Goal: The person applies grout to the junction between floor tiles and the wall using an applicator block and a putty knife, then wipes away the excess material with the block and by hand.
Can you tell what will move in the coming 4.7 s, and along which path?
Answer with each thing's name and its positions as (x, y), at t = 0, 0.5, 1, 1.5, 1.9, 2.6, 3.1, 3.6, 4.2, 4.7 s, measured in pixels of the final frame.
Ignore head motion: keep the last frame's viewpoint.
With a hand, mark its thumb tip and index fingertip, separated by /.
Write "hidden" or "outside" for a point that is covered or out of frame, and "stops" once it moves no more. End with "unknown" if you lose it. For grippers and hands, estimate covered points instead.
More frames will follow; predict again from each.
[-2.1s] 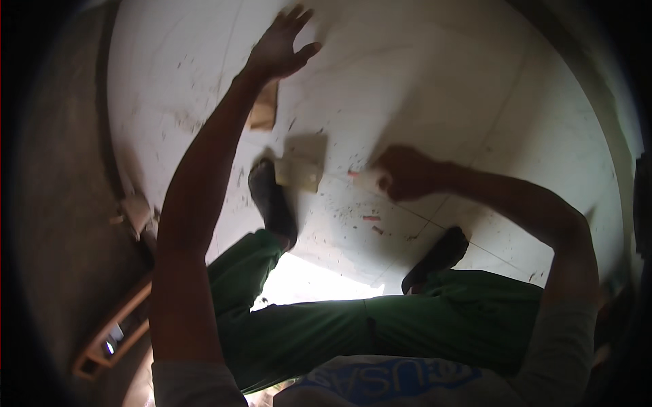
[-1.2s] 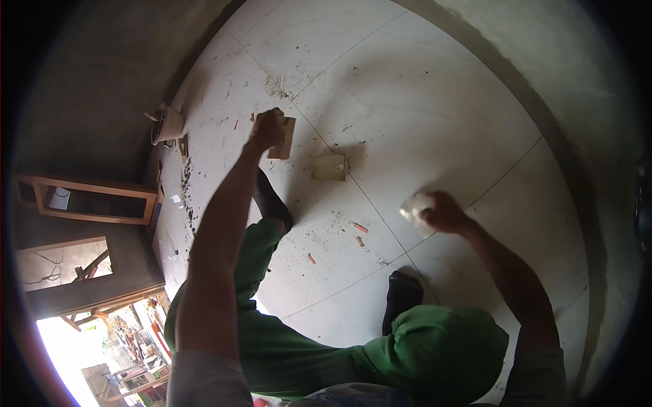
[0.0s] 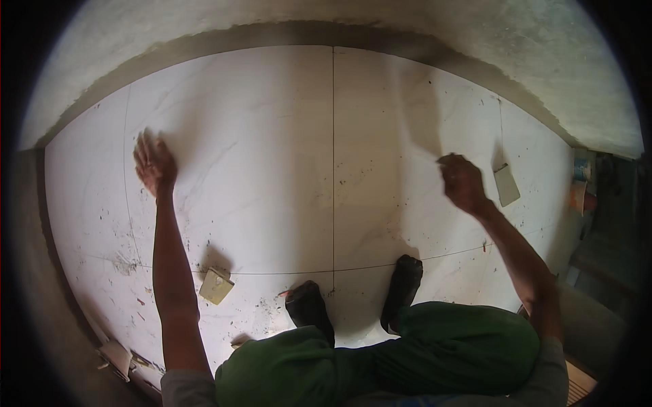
flat grey putty knife: (446, 162) (382, 71) (370, 67) (395, 79) (415, 76) (500, 155) (414, 212) (468, 115) (481, 110) (482, 93)
grey-green rectangular applicator block: (506, 185) (506, 185) (506, 185) (506, 185) (506, 185) (506, 185) (411, 184) (324, 203) stops
left hand: (162, 137)/(145, 128) (160, 169)/(140, 162) (196, 132)/(175, 122) (196, 131)/(174, 120) (192, 136)/(174, 119) (173, 135)/(158, 122) (223, 139)/(201, 121) (367, 119)/(356, 92) (405, 112)/(384, 89) (405, 112)/(383, 90)
right hand: (443, 170)/(434, 158) (401, 81)/(376, 64) (388, 77)/(369, 63) (411, 92)/(394, 78) (429, 92)/(421, 84) (503, 162)/(503, 161) (426, 213)/(421, 200) (477, 130)/(472, 121) (484, 123)/(483, 113) (484, 112)/(483, 104)

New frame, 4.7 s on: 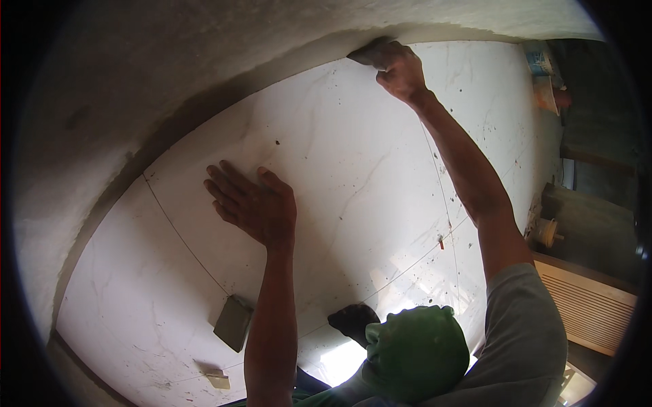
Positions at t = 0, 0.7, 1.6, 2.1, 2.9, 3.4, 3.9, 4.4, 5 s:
flat grey putty knife: (369, 54) (336, 81) (375, 82) (374, 62) (395, 58) (394, 60) (393, 56) (394, 55) (389, 53)
right hand: (382, 77)/(376, 68) (355, 92)/(344, 88) (387, 90)/(374, 74) (390, 83)/(377, 66) (399, 68)/(400, 65) (401, 66)/(406, 65) (399, 65)/(405, 66) (398, 64)/(404, 63) (395, 61)/(399, 56)

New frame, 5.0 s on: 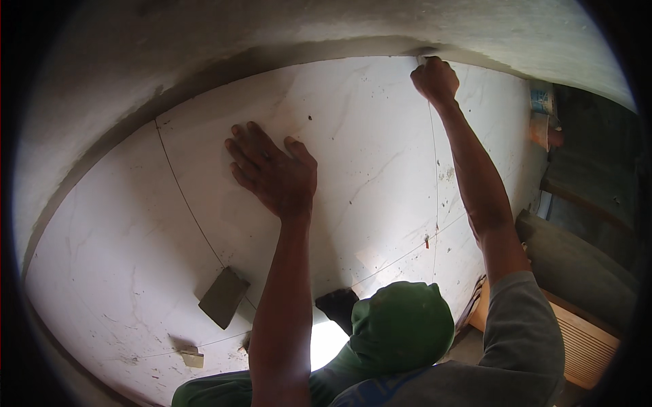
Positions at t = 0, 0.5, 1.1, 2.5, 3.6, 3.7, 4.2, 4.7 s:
flat grey putty knife: (422, 62) (401, 63) (409, 67) (417, 80) (422, 65) (424, 65) (425, 60) (451, 102)
right hand: (426, 71)/(429, 67) (412, 73)/(412, 65) (418, 79)/(406, 70) (425, 92)/(424, 88) (428, 73)/(431, 70) (427, 71)/(430, 69) (428, 71)/(430, 69) (450, 90)/(451, 91)

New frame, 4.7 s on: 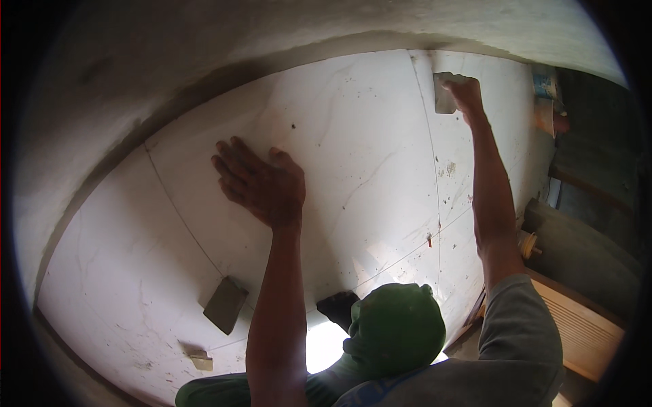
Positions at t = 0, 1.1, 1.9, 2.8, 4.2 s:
flat grey putty knife: (446, 93) (428, 71) (431, 80) (409, 113) (419, 52)
right hand: (444, 80)/(445, 81) (427, 59)/(422, 52) (428, 71)/(423, 65) (416, 123)/(411, 117) (431, 72)/(411, 56)

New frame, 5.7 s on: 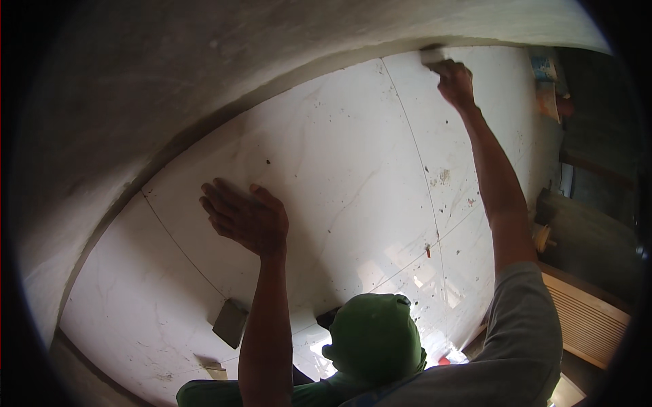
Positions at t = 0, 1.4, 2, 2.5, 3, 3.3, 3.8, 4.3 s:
flat grey putty knife: (437, 64) (387, 63) (388, 60) (307, 128) (326, 191) (314, 225) (402, 104) (396, 63)
small whitish wad of grout: hidden hidden hidden hidden (336, 183) (298, 217) (237, 198) (227, 191)
left hand: (252, 189)/(216, 183) (251, 187)/(215, 182) (254, 185)/(218, 180) (253, 186)/(217, 180) (263, 183)/(236, 175) (287, 222)/(277, 217) (255, 191)/(236, 178) (232, 192)/(217, 180)
right hand: (442, 72)/(426, 63) (392, 70)/(386, 62) (396, 68)/(398, 63) (320, 129)/(313, 125) (329, 182)/(323, 175) (312, 213)/(304, 205) (417, 108)/(421, 99) (417, 58)/(416, 62)

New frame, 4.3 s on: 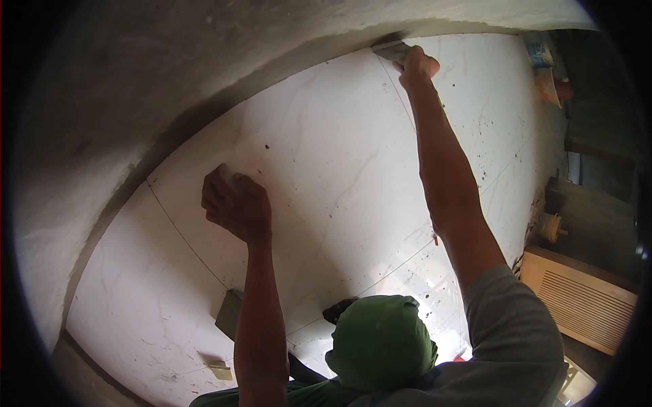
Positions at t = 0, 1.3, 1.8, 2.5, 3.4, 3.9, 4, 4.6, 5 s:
flat grey putty knife: (392, 52) (361, 65) (352, 64) (320, 71) (285, 96) (305, 222) (301, 245) (371, 149) (365, 68)
small whitish wad of grout: (230, 177) (230, 176) (230, 175) (233, 171) (233, 172) (242, 179) (255, 210) (265, 263) (278, 250)
left hand: (235, 177)/(221, 167) (240, 176)/(223, 169) (242, 176)/(223, 168) (242, 173)/(225, 165) (237, 176)/(220, 168) (245, 175)/(231, 170) (274, 199)/(265, 196) (273, 256)/(264, 251) (290, 247)/(266, 239)
right hand: (411, 45)/(412, 50) (380, 63)/(379, 62) (374, 64)/(374, 64) (336, 66)/(337, 74) (290, 87)/(294, 92) (301, 212)/(300, 210) (305, 236)/(304, 233) (376, 140)/(371, 139) (375, 72)/(373, 67)

